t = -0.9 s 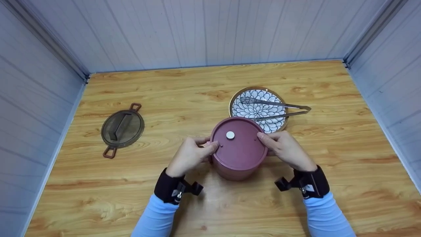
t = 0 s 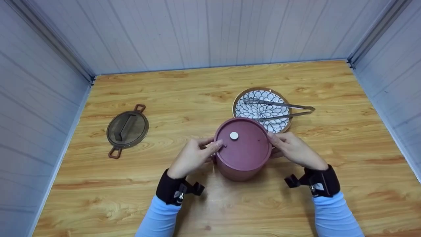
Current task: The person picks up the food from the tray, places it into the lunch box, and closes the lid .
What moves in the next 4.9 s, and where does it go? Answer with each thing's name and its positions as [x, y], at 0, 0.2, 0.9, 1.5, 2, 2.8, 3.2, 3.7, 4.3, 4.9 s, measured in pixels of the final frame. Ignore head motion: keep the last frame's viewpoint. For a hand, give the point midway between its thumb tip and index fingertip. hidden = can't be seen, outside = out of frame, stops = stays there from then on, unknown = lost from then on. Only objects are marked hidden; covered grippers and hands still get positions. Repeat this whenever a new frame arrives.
smoky transparent lid with handle and pink side latches: [128, 129] [128, 129] [128, 129] [131, 127] [146, 123] [219, 132] [240, 136] [250, 140] [249, 141] [247, 141]
left hand: [221, 140] [220, 139] [161, 121] [121, 120] [137, 113] [209, 119] [233, 124] [245, 127] [248, 130] [229, 134]
right hand: [264, 142] [262, 147] [262, 151] [262, 152] [262, 152] [269, 144] [285, 129] [286, 124] [265, 134] [261, 134]

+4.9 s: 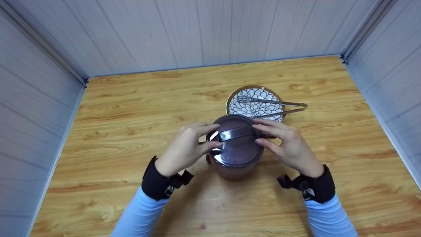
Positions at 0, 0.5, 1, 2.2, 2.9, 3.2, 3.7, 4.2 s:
left hand: [221, 134] [220, 134] [219, 133] [206, 134] [211, 137] stops
right hand: [253, 132] [253, 134] [256, 141] [262, 134] [259, 134] stops

